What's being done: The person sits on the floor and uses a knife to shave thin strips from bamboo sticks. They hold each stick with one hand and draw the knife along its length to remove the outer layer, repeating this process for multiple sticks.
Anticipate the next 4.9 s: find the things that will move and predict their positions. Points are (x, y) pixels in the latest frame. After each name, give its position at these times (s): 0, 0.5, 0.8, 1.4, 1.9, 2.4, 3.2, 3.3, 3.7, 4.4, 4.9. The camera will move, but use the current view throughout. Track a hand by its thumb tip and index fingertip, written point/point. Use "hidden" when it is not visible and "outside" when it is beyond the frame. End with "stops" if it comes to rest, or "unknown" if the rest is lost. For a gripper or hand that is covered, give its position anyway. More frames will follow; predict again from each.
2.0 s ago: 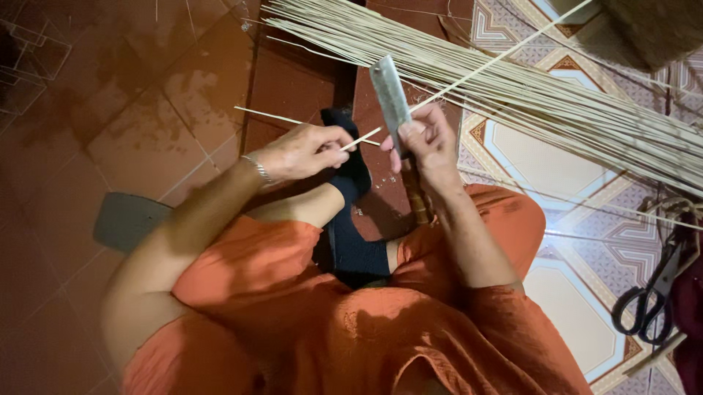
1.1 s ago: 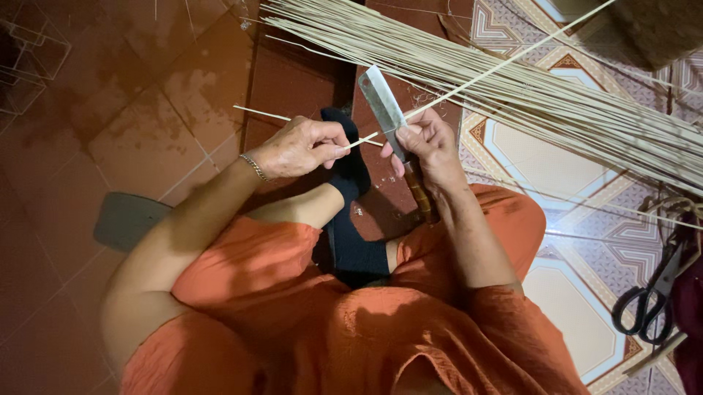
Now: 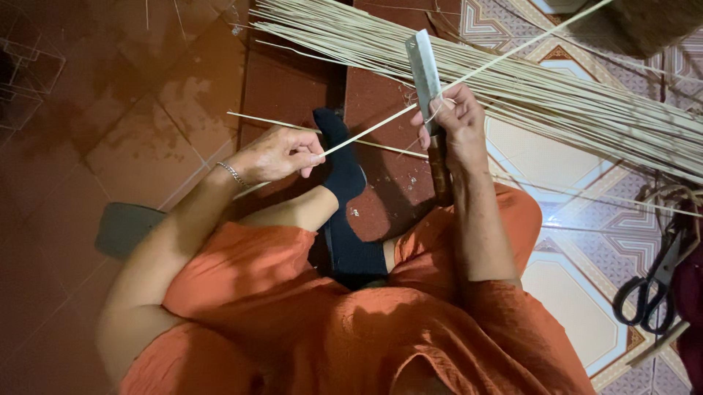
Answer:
wooden-handled knife: (434, 115) (381, 150) (397, 135) (441, 117) (391, 141) (412, 129) (401, 132) (389, 141) (418, 125) (524, 107) (421, 147)
thin bamboo strip: (413, 108) (406, 110) (403, 110) (413, 110) (399, 115) (389, 121) (379, 128) (367, 136) (364, 136) (336, 140) (329, 113)
left hand: (319, 158)/(319, 162) (345, 146)/(342, 149) (338, 148)/(335, 152) (323, 154)/(320, 159) (344, 150)/(343, 152) (337, 155)/(333, 160) (338, 159)/(342, 155) (343, 153)/(345, 153) (336, 155)/(334, 160) (317, 153)/(316, 157) (325, 117)/(325, 118)
right hand: (435, 99)/(439, 99) (384, 129)/(387, 126) (401, 116)/(403, 115) (440, 100)/(444, 100) (390, 127)/(392, 125) (416, 112)/(421, 111) (402, 119)/(408, 116) (391, 124)/(396, 122) (417, 114)/(420, 110) (538, 80)/(532, 83) (428, 125)/(425, 115)

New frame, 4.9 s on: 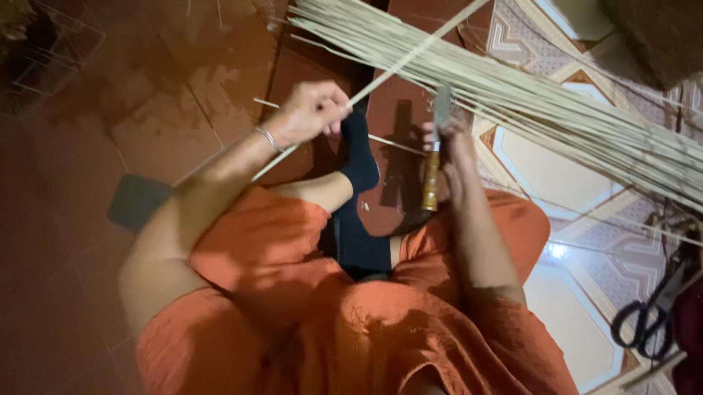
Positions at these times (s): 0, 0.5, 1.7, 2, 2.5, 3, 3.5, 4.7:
wooden-handled knife: (436, 147) (401, 185) (399, 213) stops
thin bamboo strip: (351, 103) hidden (327, 103) (323, 104) (291, 127) (282, 132) (388, 124) outside
right hand: (445, 126)/(443, 116) (400, 164)/(394, 156) (437, 138)/(437, 132) (441, 135)/(446, 135) (446, 133)/(451, 136) (447, 135)/(455, 127) (477, 113)/(465, 111) (449, 138)/(479, 93)

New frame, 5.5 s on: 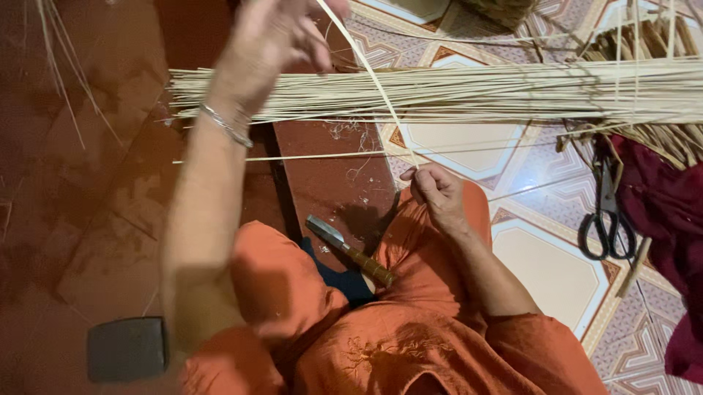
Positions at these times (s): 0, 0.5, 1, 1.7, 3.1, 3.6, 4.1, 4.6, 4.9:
thin bamboo strip: (346, 35) (332, 50) (304, 86) (334, 114) (272, 123) (631, 31) (621, 55) hidden hidden
left hand: outside/(316, 6) (276, 40)/(290, 57) unknown
right hand: (422, 172)/(407, 179) (386, 153)/(374, 158) (380, 145)/(375, 157) (349, 147)/(346, 152) (363, 159)/(364, 160) (575, 2)/(563, 18) (661, 26)/(654, 28) (638, 52)/(656, 30) (415, 159)/(412, 142)

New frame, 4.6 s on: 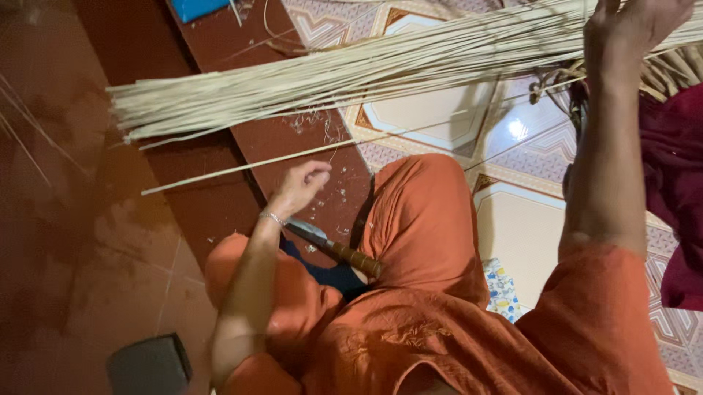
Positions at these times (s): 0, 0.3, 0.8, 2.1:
wooden-handled knife: (331, 246) (331, 246) (331, 246) (351, 170)
thin bamboo strip: (384, 135) (384, 135) (384, 135) (319, 130)
left hand: (324, 178)/(326, 169) (240, 161)/(244, 153) (208, 177)/(212, 172) (286, 143)/(289, 142)
right hand: (609, 3)/outside (376, 160)/(369, 145) (314, 259)/(311, 209) (351, 187)/(348, 169)

